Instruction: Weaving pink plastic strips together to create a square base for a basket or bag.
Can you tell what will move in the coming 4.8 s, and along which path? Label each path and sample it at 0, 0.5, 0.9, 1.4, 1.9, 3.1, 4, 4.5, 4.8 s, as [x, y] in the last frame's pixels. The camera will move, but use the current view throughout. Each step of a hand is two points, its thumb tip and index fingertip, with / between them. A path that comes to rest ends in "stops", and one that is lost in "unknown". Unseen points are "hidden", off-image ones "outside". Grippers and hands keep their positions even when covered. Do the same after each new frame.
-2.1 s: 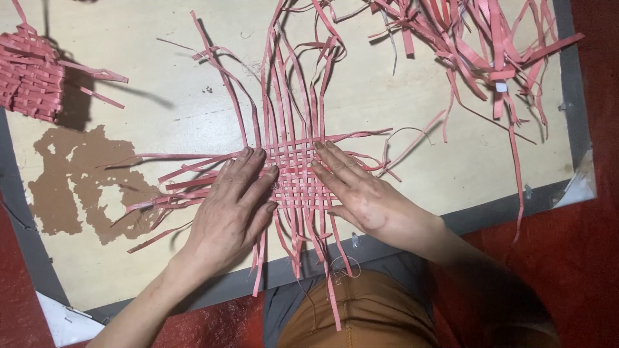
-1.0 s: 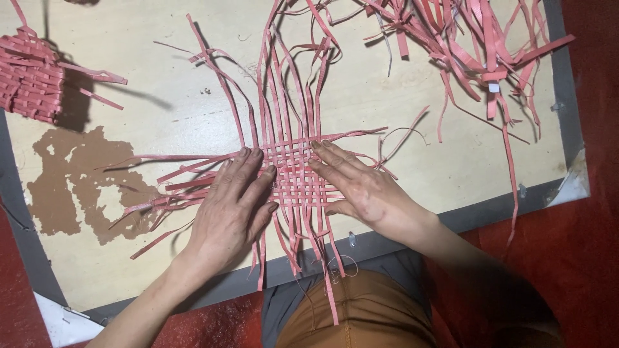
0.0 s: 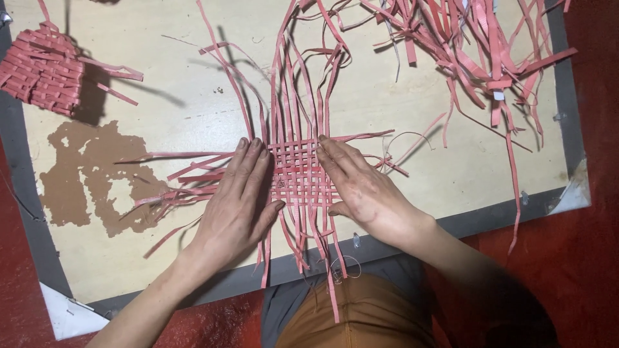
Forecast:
left hand: [284, 205]/[269, 154] [276, 196]/[264, 171] [279, 197]/[272, 162] [277, 197]/[284, 162] [279, 196]/[287, 160] [277, 198]/[285, 156] [281, 198]/[291, 160] [280, 197]/[290, 161] [276, 198]/[286, 151]
right hand: [334, 216]/[320, 154] [345, 206]/[352, 157] [322, 204]/[327, 144] [322, 203]/[329, 152] [323, 203]/[332, 157] [325, 205]/[334, 157] [319, 202]/[323, 148] [322, 205]/[323, 158] [319, 201]/[326, 138]

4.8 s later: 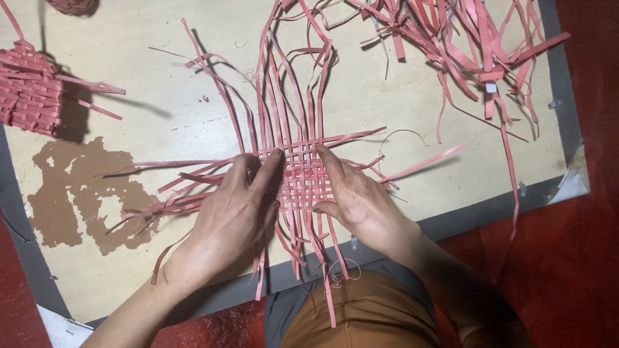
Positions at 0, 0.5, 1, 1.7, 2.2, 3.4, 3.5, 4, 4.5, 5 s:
left hand: [268, 207]/[276, 158] [269, 207]/[276, 161] [275, 211]/[274, 161] [226, 172]/[230, 139] [299, 158]/[315, 145] [276, 202]/[281, 164] [286, 201]/[289, 156] [290, 201]/[291, 156] [291, 200]/[292, 154] [283, 215]/[280, 160]
right hand: [313, 207]/[316, 143] [315, 206]/[317, 143] [318, 206]/[320, 154] [315, 207]/[318, 158] [317, 211]/[321, 160] [322, 202]/[334, 147] [324, 202]/[332, 149] [326, 210]/[325, 148] [327, 199]/[322, 147] [337, 212]/[326, 148]

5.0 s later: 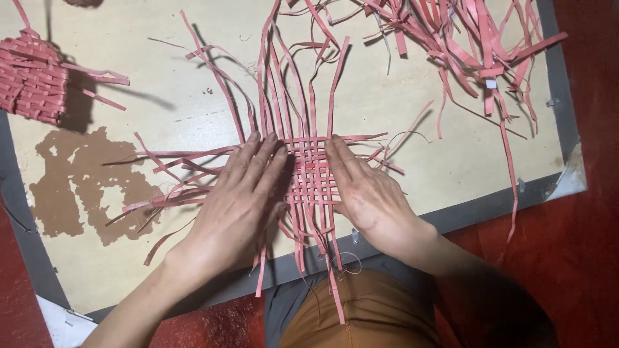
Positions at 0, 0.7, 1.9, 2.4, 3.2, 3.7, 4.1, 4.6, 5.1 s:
left hand: [286, 206]/[284, 151] [287, 204]/[291, 156] [286, 203]/[289, 154] [283, 200]/[287, 153] [288, 199]/[274, 142] [284, 199]/[285, 136] [286, 200]/[281, 140] [284, 201]/[282, 144] [252, 217]/[289, 173]
right hand: [338, 206]/[328, 141] [334, 207]/[322, 148] [339, 198]/[304, 136] [344, 187]/[303, 137] [312, 197]/[308, 134] [311, 195]/[309, 138] [312, 197]/[311, 139] [343, 191]/[337, 140] [324, 190]/[331, 148]

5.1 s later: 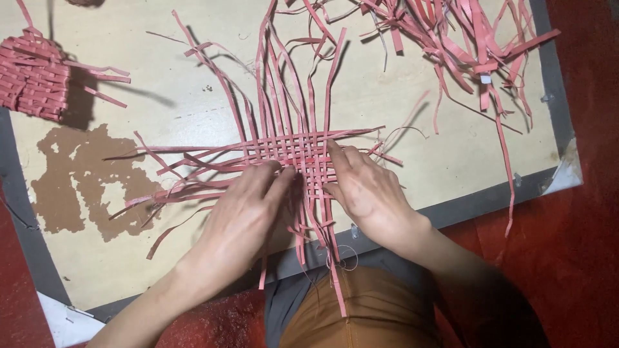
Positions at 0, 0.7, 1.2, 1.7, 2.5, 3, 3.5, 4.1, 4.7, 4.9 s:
pink woven square base: [289, 167] [291, 166] [288, 166] [288, 169] [290, 170] [290, 170] [290, 170] [294, 169] [314, 157] [314, 155]
left hand: [253, 211]/[288, 166] [301, 185]/[312, 141] [303, 186]/[314, 138] [300, 185]/[320, 129] [302, 189]/[322, 126] [303, 187]/[319, 127] [237, 304]/[261, 280] [247, 218]/[256, 216] [276, 311]/[289, 273] [283, 339]/[286, 309]
right hand: [323, 184]/[330, 142] [324, 190]/[333, 127] [322, 184]/[326, 133] [328, 183]/[324, 141] [340, 185]/[323, 150] [330, 208]/[324, 176] [354, 240]/[352, 226] [311, 198]/[299, 162] [334, 183]/[324, 146] [362, 174]/[350, 129]

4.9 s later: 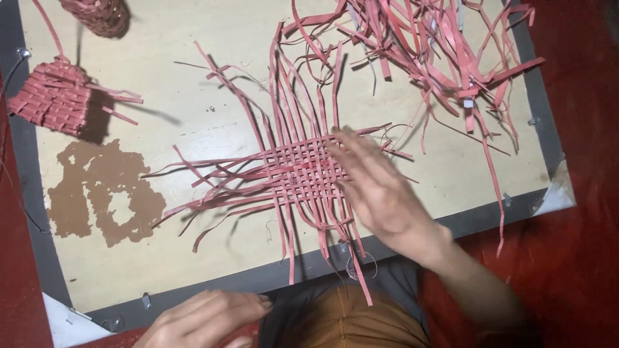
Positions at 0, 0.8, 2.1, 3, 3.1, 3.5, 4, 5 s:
tangled pile of pink strips: [428, 48] [409, 28] [410, 33] [404, 36] [403, 34] [403, 32] [402, 30] [407, 29]
left hand: [259, 337]/[264, 309] [102, 204]/[99, 194] [117, 198]/[111, 185] [121, 179]/[121, 173] [122, 177]/[122, 171] [124, 173]/[126, 168] [123, 179]/[126, 173] [113, 180]/[116, 172]
right hand: [344, 187]/[331, 145] [406, 38]/[409, 43] outside [481, 25]/[488, 27] [479, 16]/[481, 18] unknown

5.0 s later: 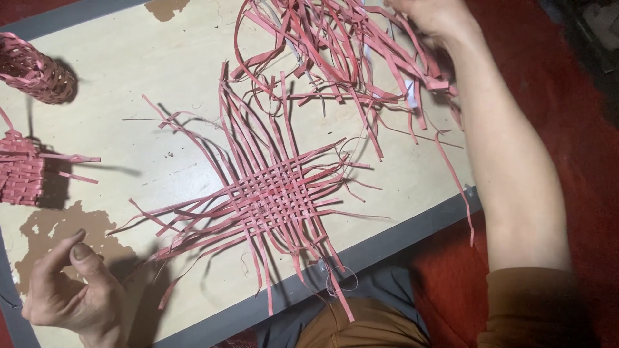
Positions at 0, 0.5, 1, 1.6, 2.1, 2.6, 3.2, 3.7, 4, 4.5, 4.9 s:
single long pink strip: hidden hidden [239, 103] [203, 232] [208, 211] [238, 194] [217, 191] [212, 189] [119, 170] [164, 171] [183, 141]
tangled pile of pink strips: [350, 46] hidden hidden [368, 66] stops
left hand: [75, 245]/[78, 235] [62, 247]/[61, 236] [157, 243]/[46, 202] [176, 265]/[174, 242] [123, 265]/[153, 269] [175, 243]/[161, 205] [195, 208]/[207, 211] [197, 197]/[207, 187] [103, 183]/[109, 179] [142, 186]/[162, 173] [175, 144]/[185, 150]

